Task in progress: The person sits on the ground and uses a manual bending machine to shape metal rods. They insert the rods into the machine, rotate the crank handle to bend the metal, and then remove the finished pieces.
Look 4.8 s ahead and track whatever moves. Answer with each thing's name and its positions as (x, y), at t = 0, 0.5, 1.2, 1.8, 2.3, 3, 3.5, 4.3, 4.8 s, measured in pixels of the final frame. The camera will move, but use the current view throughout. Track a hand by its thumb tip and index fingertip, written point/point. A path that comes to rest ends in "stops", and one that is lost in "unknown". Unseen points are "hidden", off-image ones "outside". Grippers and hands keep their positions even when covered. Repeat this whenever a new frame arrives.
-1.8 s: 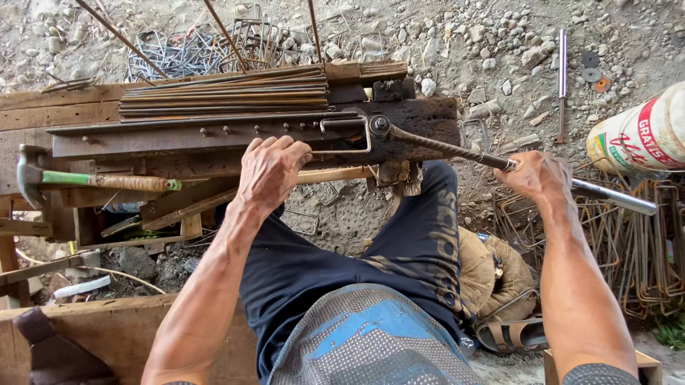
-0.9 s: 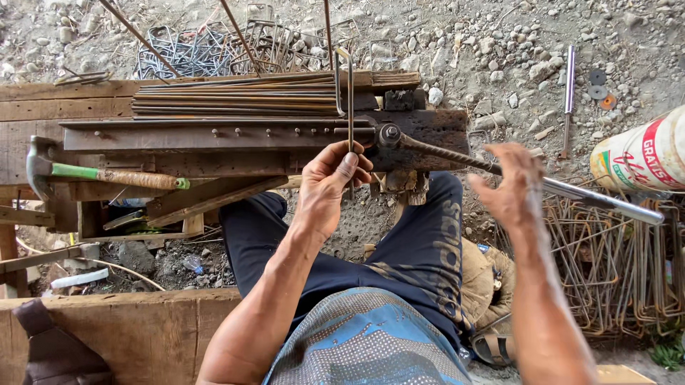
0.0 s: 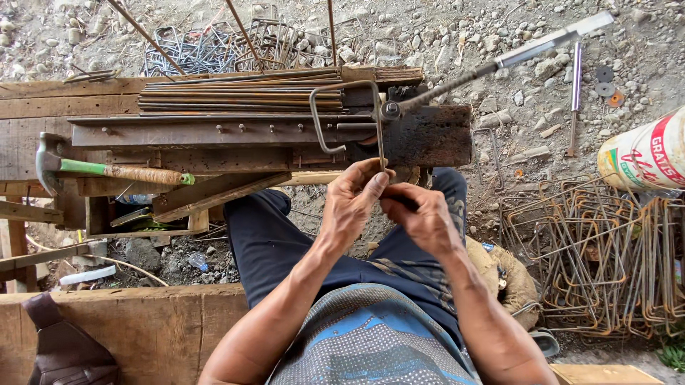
bender lever with chrome handle: (499, 63) (499, 63) (499, 63) (499, 63) (499, 63) (499, 63) (491, 36) (512, 57) (527, 186)
thin steel rod: (359, 112) (361, 146) (359, 136) (356, 135) (359, 128) (358, 125) (356, 123) (357, 125) (360, 136)
left hand: (388, 175)/(387, 163) (334, 182)/(314, 160) (345, 172)/(330, 151) (342, 164)/(332, 146) (365, 170)/(363, 147) (362, 166)/(375, 150) (365, 166)/(374, 149) (362, 170)/(367, 169) (366, 166)/(364, 175)
right hand: (381, 206)/(377, 198) (438, 163)/(430, 163) (433, 129)/(425, 126) (425, 120)/(418, 124) (421, 125)/(417, 123) (430, 104)/(429, 102) (468, 71)/(501, 68) (491, 38)/(487, 50) (502, 182)/(520, 187)

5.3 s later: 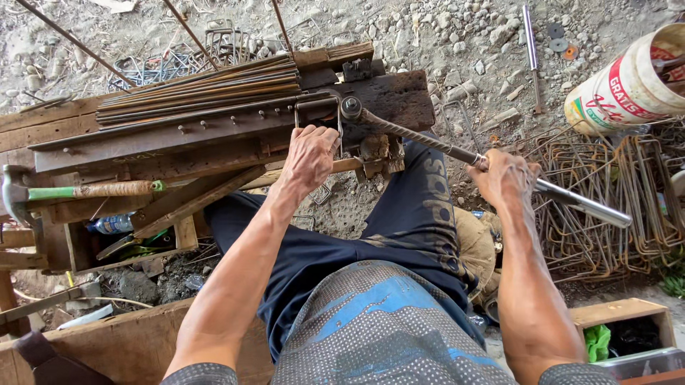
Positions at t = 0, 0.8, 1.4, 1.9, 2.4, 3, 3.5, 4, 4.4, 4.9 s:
bender lever with chrome handle: (484, 164) (485, 144) (487, 131) (487, 116) (485, 107) (483, 98) outside stops
thin steel rod: (321, 112) (321, 113) (323, 113) (324, 122) (324, 118) (316, 76) (334, 139) (347, 136) (341, 133) (332, 141)
left hand: (339, 140)/(336, 144) (343, 144)/(334, 152) (341, 144)/(336, 130) (321, 159)/(301, 98) (314, 127)/(312, 122) (289, 89)/(305, 96) (319, 138)/(301, 100) (323, 158)/(328, 146) (319, 156)/(318, 142) (316, 162)/(320, 145)
right hand: (474, 165)/(486, 171) (471, 153)/(488, 155) (478, 136)/(486, 143) (470, 127)/(489, 127) (481, 115)/(488, 120) (455, 113)/(469, 92) (360, 134)/(366, 123) (367, 147)/(382, 139) (369, 139)/(374, 138) (357, 117)/(354, 115)

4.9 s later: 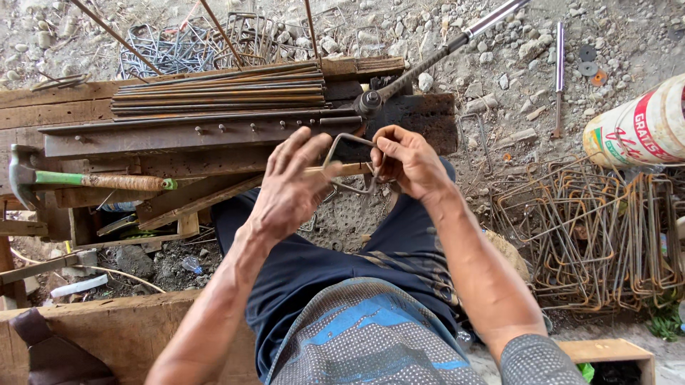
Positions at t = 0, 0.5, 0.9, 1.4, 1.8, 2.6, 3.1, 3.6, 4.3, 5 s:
bender lever with chrome handle: (468, 35) (468, 35) (468, 35) (468, 35) (459, 18) (480, 38) (529, 174) (549, 165) (534, 197) (528, 147)
thin steel rod: (351, 163) (341, 132) (344, 124) (342, 125) (341, 122) (341, 123) (341, 122) (344, 123) (347, 121) (355, 114)
left hand: (333, 185)/(339, 168) (363, 165)/(349, 163) (374, 158)/(363, 142) (371, 158)/(365, 137) (367, 158)/(365, 134) (367, 158)/(365, 135) (370, 155)/(365, 133) (369, 147)/(367, 130) (374, 148)/(368, 134) (373, 138)/(370, 141)
right hand: (380, 139)/(377, 137) (379, 127)/(375, 126) (379, 113)/(379, 109) (385, 117)/(389, 111) (441, 62)/(436, 38) (461, 63)/(476, 63) (482, 164)/(496, 174) (496, 151)/(500, 161) (490, 182)/(499, 193) (495, 148)/(505, 160)

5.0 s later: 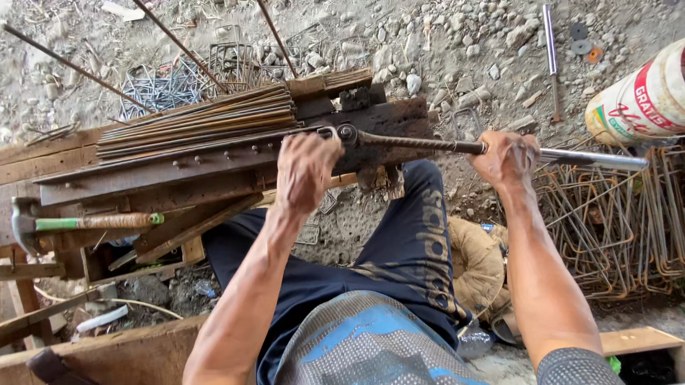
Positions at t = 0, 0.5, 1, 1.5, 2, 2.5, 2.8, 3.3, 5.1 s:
bender lever with chrome handle: (484, 148) (486, 151) (485, 151) (492, 155) (495, 154) (504, 155) (490, 155) (492, 155) (419, 36)
thin steel rod: (319, 133) (293, 84) (282, 113) (280, 118) (119, 161) (29, 167) (31, 154) (35, 133) (35, 133)
left hand: (340, 154)/(338, 157) (242, 72)/(254, 62) (249, 107)/(252, 104) (260, 128)/(257, 122) (96, 187)/(103, 185) (12, 161)/(7, 163) (55, 150)/(44, 136) (197, 115)/(202, 115) (275, 164)/(274, 159)
right hand: (473, 146)/(485, 157) (463, 152)/(482, 158) (471, 149)/(482, 159) (469, 147)/(483, 162) (473, 157)/(485, 166) (480, 154)/(493, 159) (461, 154)/(479, 166) (469, 149)/(485, 167) unknown

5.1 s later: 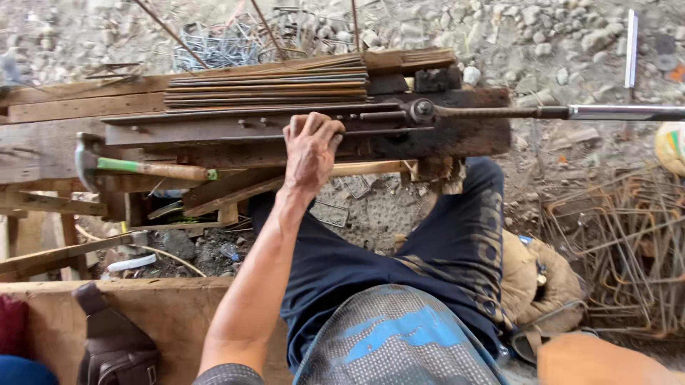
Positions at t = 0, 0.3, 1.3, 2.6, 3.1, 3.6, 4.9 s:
bender lever with chrome handle: (569, 112) (569, 112) (569, 112) (569, 112) (569, 112) (569, 112) (525, 23)
thin steel rod: (334, 134) (330, 133) (326, 135) (314, 115) (316, 114) (324, 113) (314, 110)
left hand: (342, 137)/(343, 132) (340, 136)/(341, 132) (341, 136)/(342, 133) (315, 116)/(319, 106) (319, 112)/(321, 104) stops

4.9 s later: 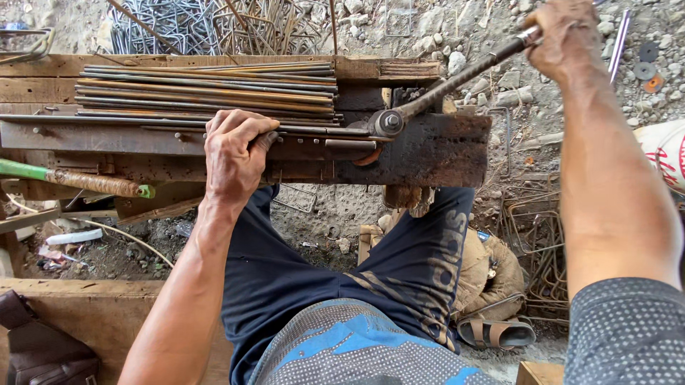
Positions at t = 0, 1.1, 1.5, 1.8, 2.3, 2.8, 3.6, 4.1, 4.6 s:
bender lever with chrome handle: (526, 40) (555, 159) (525, 246) (524, 247) (551, 177) (529, 57) stops
thin steel rod: (273, 133) (263, 137) (268, 128) (269, 127) (266, 132) (390, 136) (472, 158) (514, 169) (404, 142)
left hand: (278, 132)/(277, 124) (279, 137)/(276, 126) (281, 131)/(278, 122) (275, 133)/(278, 124) (270, 130)/(269, 136) (360, 183)/(370, 178) (370, 230)/(376, 215) (317, 194)/(322, 182) (291, 157)/(297, 145)
right hand: (526, 40)/(527, 35) (540, 157)/(572, 174) (511, 243)/(532, 258) (518, 249)/(531, 256) (554, 182)/(565, 167) (417, 234)/(412, 215) (530, 201)/(517, 195) (535, 203)/(530, 193) (485, 161)/(487, 168)

